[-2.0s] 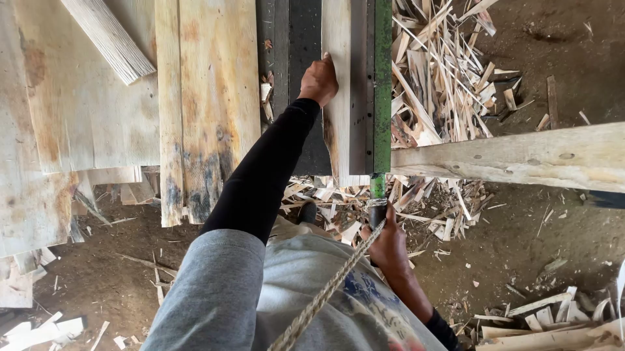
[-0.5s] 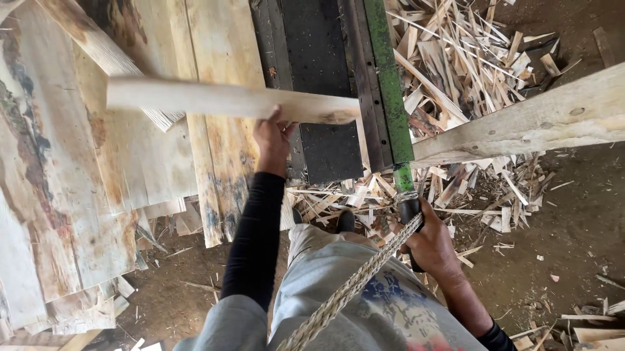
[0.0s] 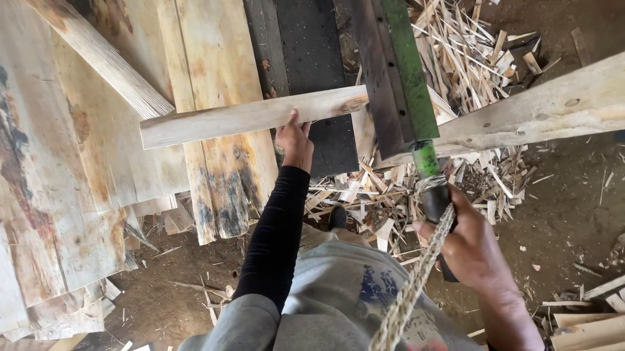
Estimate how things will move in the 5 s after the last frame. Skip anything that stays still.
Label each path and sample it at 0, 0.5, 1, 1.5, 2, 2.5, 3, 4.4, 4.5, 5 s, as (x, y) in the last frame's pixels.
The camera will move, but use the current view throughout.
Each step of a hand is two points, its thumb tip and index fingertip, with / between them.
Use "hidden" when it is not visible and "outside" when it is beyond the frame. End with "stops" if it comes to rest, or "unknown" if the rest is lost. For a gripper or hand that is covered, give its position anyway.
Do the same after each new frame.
green cutter blade lever with black handle: (405, 78) (364, 95) (358, 96) (358, 96) (358, 96) (358, 96) (358, 96) (387, 75) (384, 77) (399, 82)
pale narrow veneer strip: (254, 116) (232, 125) (186, 140) (205, 143) stops
short wide veneer piece with dark knot: hidden hidden hidden hidden (365, 136) (368, 114) (432, 55) (309, 120) (310, 118) (311, 105)
left hand: (293, 113)/(286, 110) (278, 114)/(274, 111) (208, 168)/(160, 170) (266, 167)/(228, 154) (264, 162)/(231, 148) (259, 165)/(226, 152) (298, 147)/(273, 128) (258, 124)/(255, 124) (263, 112)/(260, 109) (263, 102)/(257, 99)
right hand: (419, 221)/(428, 203) (378, 214)/(387, 201) (415, 214)/(393, 193) (360, 176)/(356, 175) (362, 174)/(354, 175) (356, 152)/(356, 157) (409, 113)/(410, 111) (393, 236)/(410, 194) (398, 232)/(417, 197) (420, 236)/(426, 194)

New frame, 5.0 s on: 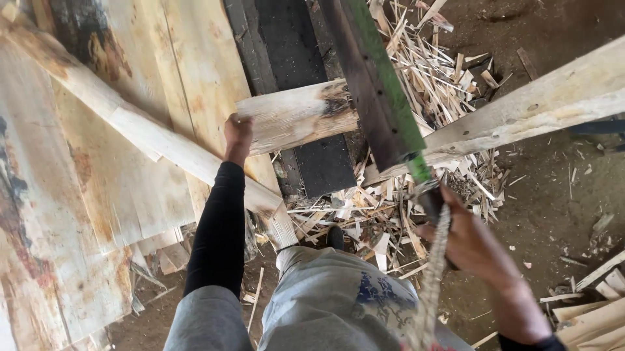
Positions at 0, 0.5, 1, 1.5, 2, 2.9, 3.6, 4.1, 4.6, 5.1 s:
green cutter blade lever with black handle: (383, 83) (349, 96) (367, 80) (373, 83) (382, 84) (352, 50) (339, 55) stops
pale narrow veneer strip: (200, 161) (200, 161) (200, 161) (200, 161) (200, 161) (200, 161) (200, 161) (201, 157) (200, 151) (82, 261)
short wide veneer piece with dark knot: (298, 117) (287, 118) (278, 122) (307, 119) (319, 103) (287, 142) outside stops
left hand: (252, 117)/(246, 115) (248, 119)/(241, 121) (251, 152)/(260, 146) (307, 157)/(309, 160) (321, 138)/(321, 145) (286, 190)/(289, 182) outside (235, 274)/(243, 259) (234, 246)/(240, 236) (160, 283)/(167, 272)
right hand: (420, 226)/(421, 186) (383, 221)/(387, 197) (399, 221)/(403, 205) (411, 227)/(410, 187) (410, 216)/(420, 184) (419, 187)/(416, 185) (308, 233)/(300, 226) (275, 201)/(280, 169) (275, 189)/(273, 178) (226, 264)/(223, 261)

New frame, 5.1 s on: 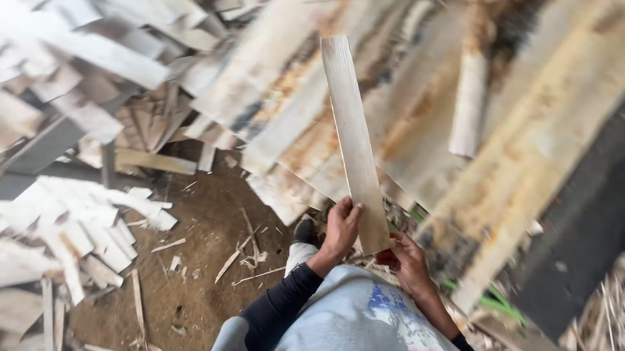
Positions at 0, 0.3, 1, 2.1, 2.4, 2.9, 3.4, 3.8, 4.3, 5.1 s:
pale narrow veneer strip: (353, 144) (105, 44) hidden hidden hidden hidden hidden hidden hidden hidden
narrow veneer strip with brown stain: (472, 93) (472, 93) (456, 100) (500, 239) (512, 237) (504, 226) (510, 225) (538, 212) (542, 242) (552, 243)
left hand: (361, 204)/(364, 202) (76, 111)/(85, 93) (335, 177)/(339, 169) (437, 192)/(433, 191) (459, 191)/(454, 190) (456, 184)/(452, 182) (462, 216)/(476, 192) (480, 211)/(477, 212) (506, 257)/(511, 223) (512, 250)/(524, 225)
right hand: (392, 242)/(385, 236) (404, 168)/(419, 156) (448, 164)/(451, 158) outside outside outside outside outside outside outside

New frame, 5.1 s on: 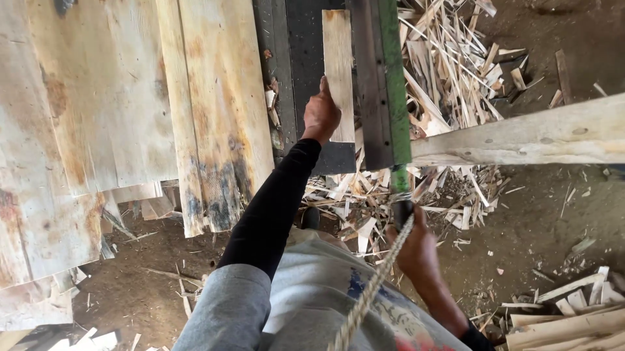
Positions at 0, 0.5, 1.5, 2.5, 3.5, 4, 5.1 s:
green cutter blade lever with black handle: (393, 83) (381, 84) hidden (369, 28) stops
narrow veneer strip with brown stain: (338, 76) (305, 84) outside hidden hidden hidden hidden
long yellowish veneer sheet with black-stained end: (215, 93) (215, 93) (215, 93) (206, 92) (274, 76) (290, 68) (298, 65)
left hand: (331, 106)/(320, 75) (320, 116)/(304, 101) outside (223, 218)/(234, 215) (276, 192)/(284, 180) (271, 187)/(271, 172) (292, 206)/(268, 186)
right hand: (394, 227)/(410, 205) (382, 221)/(396, 203) (317, 188)/(321, 184) (304, 232)/(313, 206) (262, 266)/(273, 228) (348, 212)/(365, 200) (372, 195)/(344, 212)

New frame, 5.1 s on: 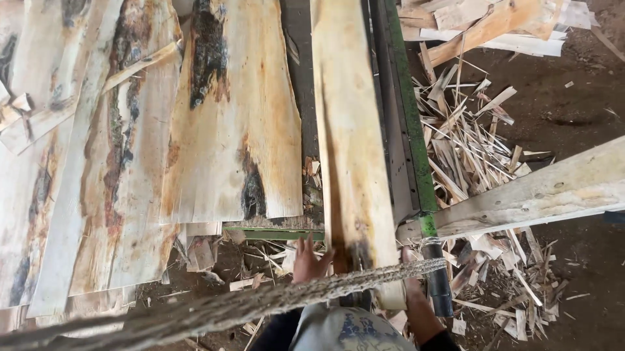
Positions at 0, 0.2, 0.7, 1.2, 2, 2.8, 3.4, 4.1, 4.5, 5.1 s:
green cutter blade lever with black handle: (410, 117) (410, 117) (410, 117) (414, 109) (411, 110) (419, 122) (414, 127) (401, 135) (400, 145) (421, 137)
long yellowish veneer sheet with black-stained end: (352, 137) (354, 140) (350, 139) (351, 137) (363, 124) (367, 120) (363, 127) (356, 134) stops
left hand: (334, 250)/(315, 231) (332, 258)/(324, 253) (312, 248)/(318, 239) (300, 262)/(312, 252) (322, 250)/(315, 239) (331, 231)/(325, 219) (336, 221)/(332, 211) (341, 208)/(337, 198) (344, 208)/(339, 194) (332, 214)/(323, 203)
right hand: (408, 251)/(380, 266) (390, 255)/(388, 255) (429, 245)/(415, 238) (420, 278)/(421, 256) (398, 282)/(408, 240) (397, 283)/(411, 244) (408, 281)/(417, 244) (399, 273)/(412, 255) (395, 279)/(408, 263) (400, 271)/(403, 260)

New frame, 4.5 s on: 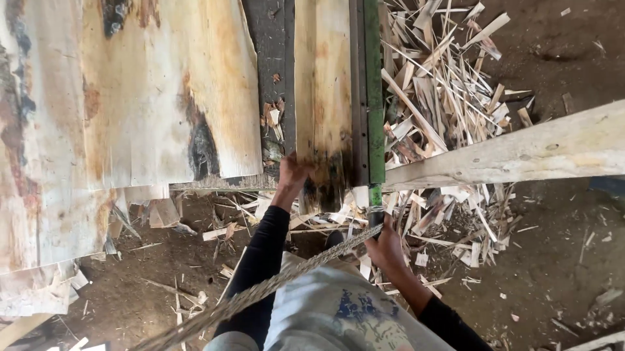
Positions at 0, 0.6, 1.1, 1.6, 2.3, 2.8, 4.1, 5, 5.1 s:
green cutter blade lever with black handle: (373, 93) (392, 86) (367, 81) stops
long yellowish veneer sheet with black-stained end: (323, 88) (307, 85) (306, 88) (306, 88) (300, 77) (300, 61) (282, 49) (290, 52) (290, 49)
long narrow yellowish veneer offcut: hidden hidden hidden hidden hidden hidden (402, 16) (151, 38) (151, 38)
left hand: (315, 165)/(310, 150) (302, 174)/(293, 161) (303, 177)/(294, 162) (304, 178)/(282, 166) (303, 173)/(290, 161) (322, 161)/(298, 138) (303, 183)/(283, 157) (305, 198)/(281, 171) (307, 195)/(286, 169)
right hand: (370, 237)/(384, 220) (373, 235)/(375, 224) (372, 172)/(353, 169) (351, 177)/(343, 174) (367, 166)/(349, 174) (364, 191)/(356, 195) (384, 173)/(420, 163) (401, 173)/(397, 169) (373, 196)/(368, 190)

